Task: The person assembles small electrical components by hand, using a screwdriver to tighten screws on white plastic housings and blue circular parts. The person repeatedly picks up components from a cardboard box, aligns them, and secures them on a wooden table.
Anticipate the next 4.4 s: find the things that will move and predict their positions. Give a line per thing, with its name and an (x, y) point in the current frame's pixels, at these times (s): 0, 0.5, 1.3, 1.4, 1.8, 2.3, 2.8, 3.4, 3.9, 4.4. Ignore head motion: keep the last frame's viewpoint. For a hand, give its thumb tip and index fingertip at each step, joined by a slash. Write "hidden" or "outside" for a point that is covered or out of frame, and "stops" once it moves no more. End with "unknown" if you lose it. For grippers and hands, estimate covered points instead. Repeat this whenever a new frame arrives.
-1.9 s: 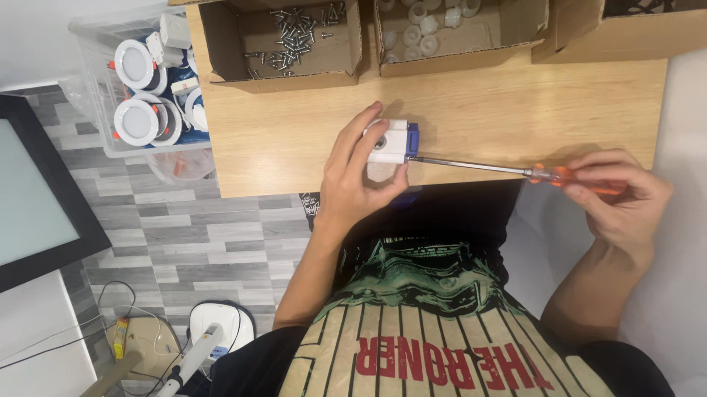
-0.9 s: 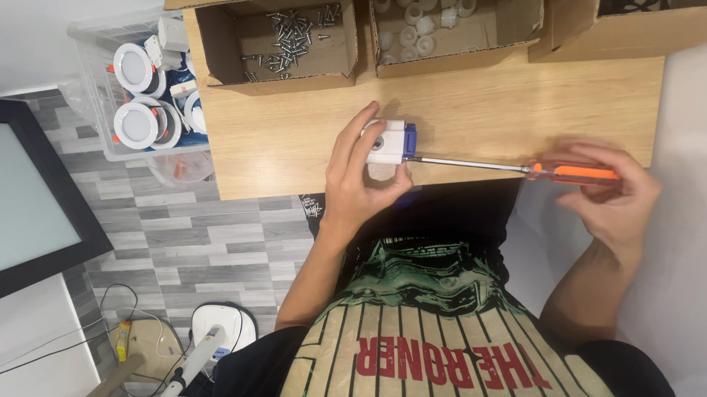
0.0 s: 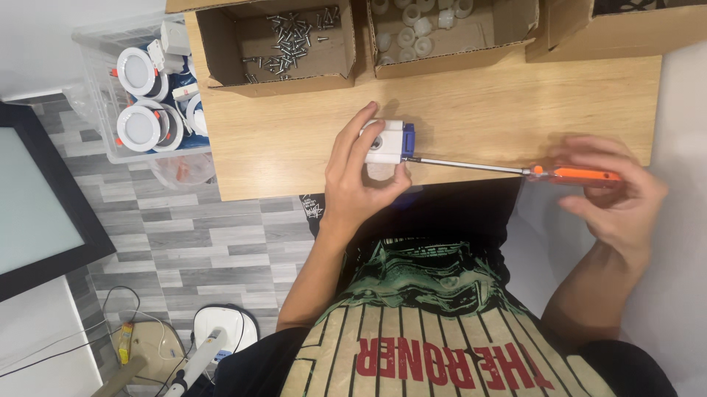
orange-handled screwdriver: (528, 172) (528, 175) (530, 175) (532, 174) (535, 176) (554, 174) (559, 174) (553, 170) (535, 172) (528, 168)
left hand: (398, 158)/(383, 126) (399, 158)/(382, 125) (400, 158)/(380, 123) (401, 158)/(380, 122) (412, 168)/(408, 152) (373, 124)/(370, 128) (379, 130)/(376, 121) (399, 150)/(401, 120) (407, 165)/(402, 139) (416, 171)/(409, 149)
right hand: (565, 192)/(574, 163) (576, 182)/(578, 171) (568, 189)/(580, 178) (570, 190)/(583, 182) (574, 191)/(587, 185) (594, 192)/(607, 186) (601, 190)/(615, 187) (600, 192)/(613, 177) (597, 181)/(600, 169) (588, 173)/(591, 160)

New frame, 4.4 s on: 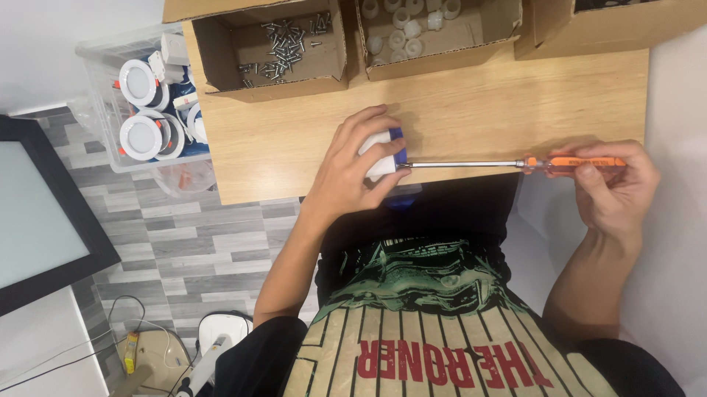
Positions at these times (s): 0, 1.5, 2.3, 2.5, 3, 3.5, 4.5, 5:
left hand: (409, 168)/(402, 148) (407, 169)/(400, 153) (404, 166)/(402, 152) (405, 166)/(403, 153) (402, 165)/(399, 153) (395, 171)/(398, 154) stops
right hand: (582, 167)/(585, 154) (556, 167)/(559, 156) (552, 169)/(559, 156) (550, 176)/(562, 150) (554, 163)/(563, 150) (568, 152)/(559, 150) (559, 161)/(567, 144) (567, 152)/(556, 139)

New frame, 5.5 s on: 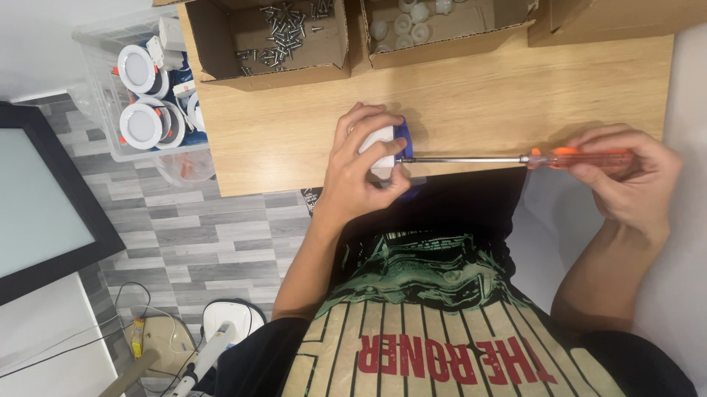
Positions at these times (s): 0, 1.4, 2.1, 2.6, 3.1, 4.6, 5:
orange-handled screwdriver: (526, 160) (569, 160) (576, 157) (541, 165) (533, 160) (524, 163) (524, 164)
small silver screw: hidden (310, 33) (379, 125) (405, 159) stops
left hand: (397, 160)/(403, 150) (303, 35)/(294, 41) (406, 161)/(406, 124) (399, 131)/(401, 118) (410, 162)/(404, 143) (403, 161)/(413, 148) (403, 160)/(413, 148)
right hand: (570, 168)/(587, 148) (619, 180)/(641, 177) (652, 174)/(658, 157) (609, 174)/(615, 159) (597, 166)/(605, 153) (578, 157)/(564, 146) (567, 170)/(575, 152)

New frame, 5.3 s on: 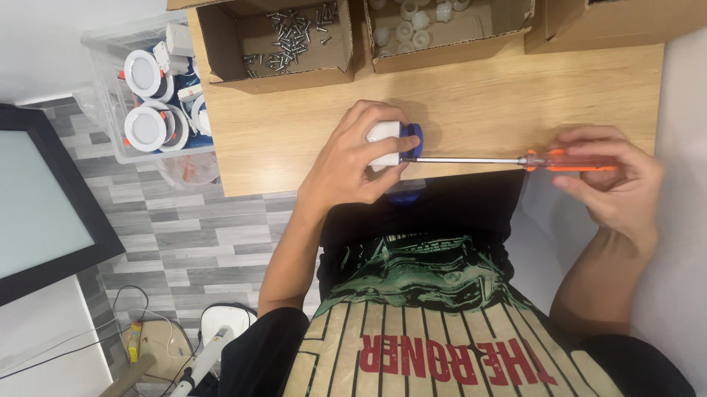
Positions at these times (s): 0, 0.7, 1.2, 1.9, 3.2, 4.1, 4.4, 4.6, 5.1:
orange-handled screwdriver: (523, 161) (524, 160) (523, 165) (525, 164) (527, 166) (530, 166) (533, 167) (534, 170) (546, 172)
left hand: (406, 158)/(415, 147) (402, 159)/(413, 146) (399, 163)/(413, 147) (400, 161)/(414, 149) (406, 158)/(414, 148) (403, 157)/(413, 145) (403, 157)/(411, 148) (405, 155)/(405, 152) (409, 156)/(400, 162)
right hand: (558, 173)/(571, 152) (556, 176)/(575, 154) (563, 171)/(573, 154) (566, 170)/(576, 158) (571, 170)/(577, 155) (574, 177)/(582, 164) (571, 183)/(584, 177) (571, 188)/(586, 184) (585, 190)/(600, 188)

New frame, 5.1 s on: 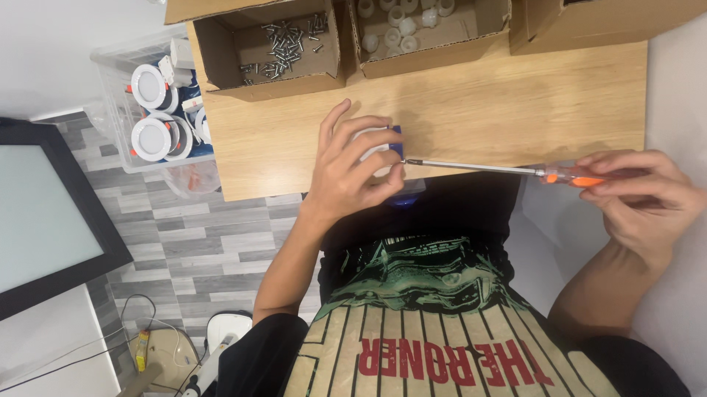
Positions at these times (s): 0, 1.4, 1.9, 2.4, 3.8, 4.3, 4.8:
orange-handled screwdriver: (540, 172) (542, 164) (528, 164) (523, 167) (513, 163) (504, 163) (514, 167)
white plastic housing with blue cap: (378, 149) (381, 153) (382, 159) (384, 159) (386, 160) (382, 157) (386, 163)
left hand: (402, 159)/(393, 164) (398, 149)/(393, 131) (403, 170)/(401, 142) (415, 179)/(403, 147) stops
right hand: (579, 189)/(594, 187) (606, 168)/(615, 157) (591, 167)/(594, 156) (582, 165)/(587, 154) (554, 161)/(556, 152) (556, 155)/(540, 150) (548, 184)/(565, 169)

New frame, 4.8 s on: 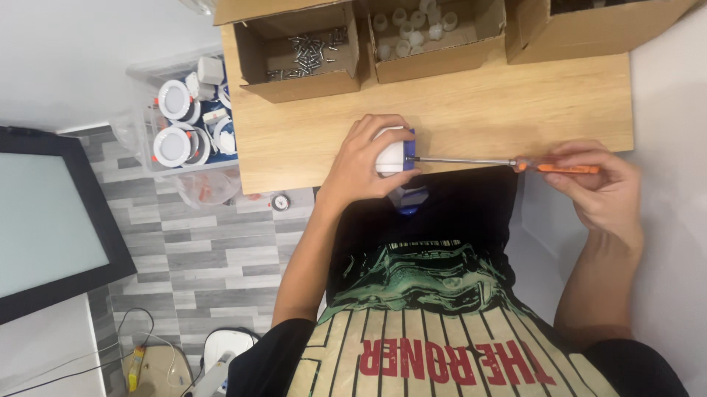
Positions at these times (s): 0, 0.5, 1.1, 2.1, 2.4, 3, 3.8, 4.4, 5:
orange-handled screwdriver: (514, 163) (515, 167) (519, 165) (528, 175) (525, 175) (527, 177) (524, 175) (526, 171) (543, 173)
left hand: (420, 169)/(412, 138) (418, 170)/(408, 140) (403, 166)/(409, 141) (404, 164)/(405, 141) (404, 161)/(405, 141) (406, 159)/(405, 141) (406, 162)/(407, 141) (409, 162)/(408, 142) (423, 149)/(422, 147)
right hand: (547, 179)/(561, 163) (555, 166)/(555, 159) (563, 160)/(560, 155) (568, 185)/(582, 169) (570, 182)/(572, 157) (567, 178)/(574, 162) (562, 161)/(554, 160) (563, 183)/(567, 162) (591, 173)/(590, 167)

